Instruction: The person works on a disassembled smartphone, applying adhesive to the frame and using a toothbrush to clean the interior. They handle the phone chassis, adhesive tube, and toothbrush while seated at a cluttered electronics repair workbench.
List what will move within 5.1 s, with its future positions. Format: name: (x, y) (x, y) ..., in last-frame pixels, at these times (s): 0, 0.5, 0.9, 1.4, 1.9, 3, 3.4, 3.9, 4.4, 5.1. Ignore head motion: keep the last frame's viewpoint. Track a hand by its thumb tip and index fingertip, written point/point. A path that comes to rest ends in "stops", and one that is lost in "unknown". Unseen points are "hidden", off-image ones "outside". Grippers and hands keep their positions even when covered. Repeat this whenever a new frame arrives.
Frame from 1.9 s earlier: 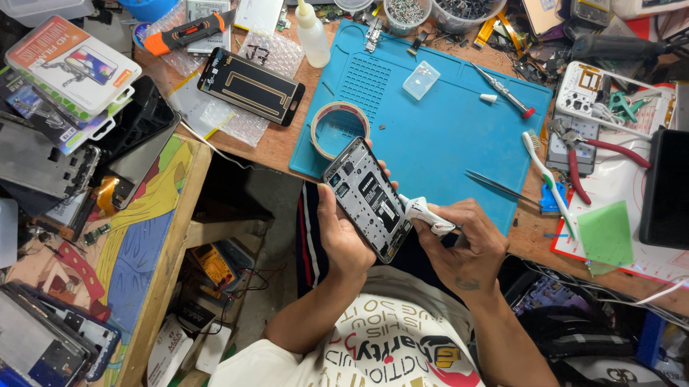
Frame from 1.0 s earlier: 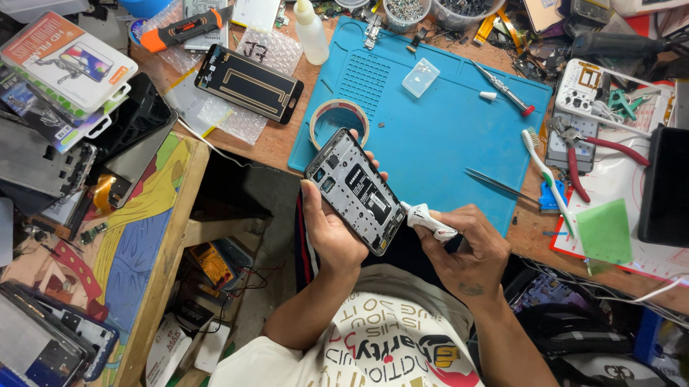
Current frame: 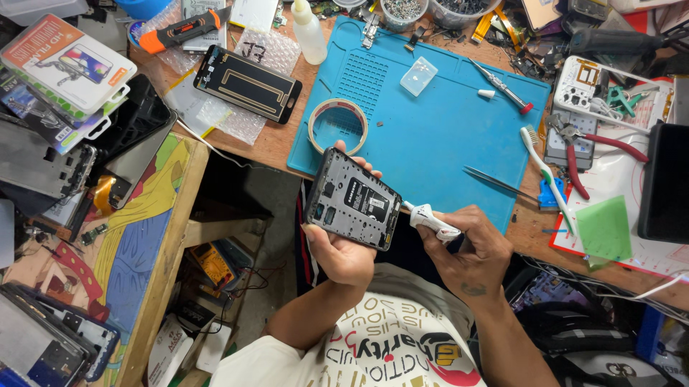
open smartphone chassis: (353, 200) (359, 207) (359, 204) (357, 199) (356, 198) (353, 199) (352, 191) (408, 186) (407, 211) (389, 200)
white adhesive tube: (433, 223) (430, 226) (427, 228) (424, 234) (422, 242) (428, 245) (431, 235) (488, 191) (476, 185) (461, 179)
left hand: (299, 222)/(337, 155) (314, 239)/(340, 160) (315, 238)/(339, 161) (314, 236)/(334, 159) (311, 238)/(329, 160) (310, 241)/(330, 161) (291, 231)/(313, 144) (300, 202)/(368, 173) (352, 198)/(400, 184) (346, 188)/(400, 174)
right hand: (422, 228)/(435, 214) (419, 229)/(432, 215) (416, 233)/(428, 219) (415, 239)/(427, 227) (412, 247)/(426, 236) (423, 254)/(433, 239) (446, 236)/(412, 213) (507, 200)/(489, 175) (491, 189)/(476, 171) (447, 190)/(470, 174)

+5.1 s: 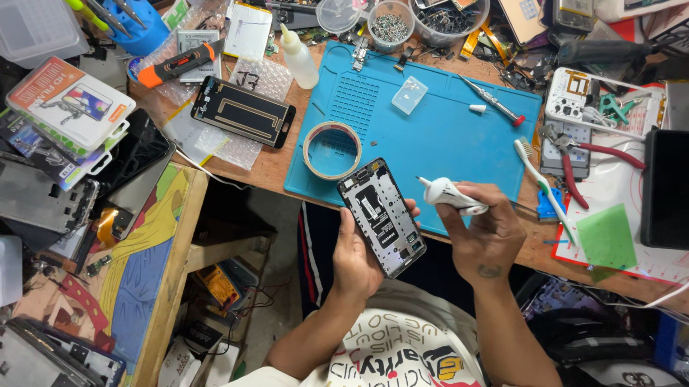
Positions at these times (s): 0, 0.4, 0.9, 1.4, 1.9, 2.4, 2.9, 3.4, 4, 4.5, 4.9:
open smartphone chassis: (382, 218) (385, 224) (384, 224) (385, 225) (383, 223) (380, 222) (373, 217) (364, 211) (352, 204) (345, 202) (344, 199)
white adhesive tube: (451, 196) (425, 188) (424, 187) (421, 189) (420, 194) (417, 199) (414, 204) (411, 209) (411, 216) (415, 221) (419, 225)
left hand: (340, 208)/(392, 192) (347, 218)/(390, 199) (348, 221)/(388, 204) (351, 221)/(390, 202) (351, 220)/(389, 202) (346, 220)/(385, 203) (339, 217)/(374, 198) (328, 212)/(367, 187) (313, 206)/(350, 175) (305, 203)/(344, 170) (303, 202)/(342, 168)
right hand: (439, 207)/(460, 191) (413, 196)/(431, 183) (413, 194)/(428, 181) (411, 195)/(425, 183) (409, 201)/(424, 187) (408, 205)/(421, 193) (404, 211)/(418, 197) (402, 215)/(415, 203) (402, 222)/(415, 210) (404, 227)/(417, 214) (409, 230)/(420, 218)

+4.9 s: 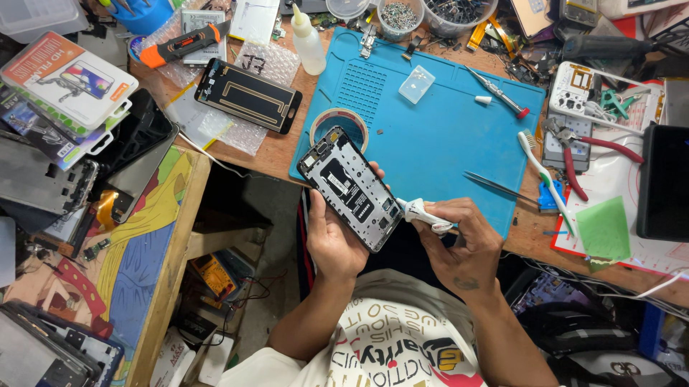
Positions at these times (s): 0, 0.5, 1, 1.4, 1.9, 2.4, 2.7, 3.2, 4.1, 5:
open smartphone chassis: (351, 189) (345, 185) (342, 189) (348, 198) (350, 197) (345, 194) (343, 192) (338, 193) (388, 174) (425, 168)
white adhesive tube: (426, 216) (431, 221) (433, 223) (434, 224) (431, 224) (426, 230) (424, 233) (421, 237) (514, 249) (552, 228)
left hand: (310, 191)/(349, 157) (303, 190)/(342, 154) (301, 202)/(338, 157) (318, 224)/(341, 169) (323, 232)/(339, 169) (319, 229)/(330, 166) (315, 222)/(332, 171) (318, 230)/(322, 200) (348, 165)/(389, 147) (432, 137)/(418, 123)
right hand: (416, 222)/(428, 209) (421, 226)/(434, 214) (422, 227)/(436, 214) (421, 228)/(437, 216) (419, 230)/(435, 218) (413, 235)/(429, 220) (412, 237)/(428, 225) (408, 242)/(425, 230) (526, 266)/(506, 237) (566, 241)/(550, 221)

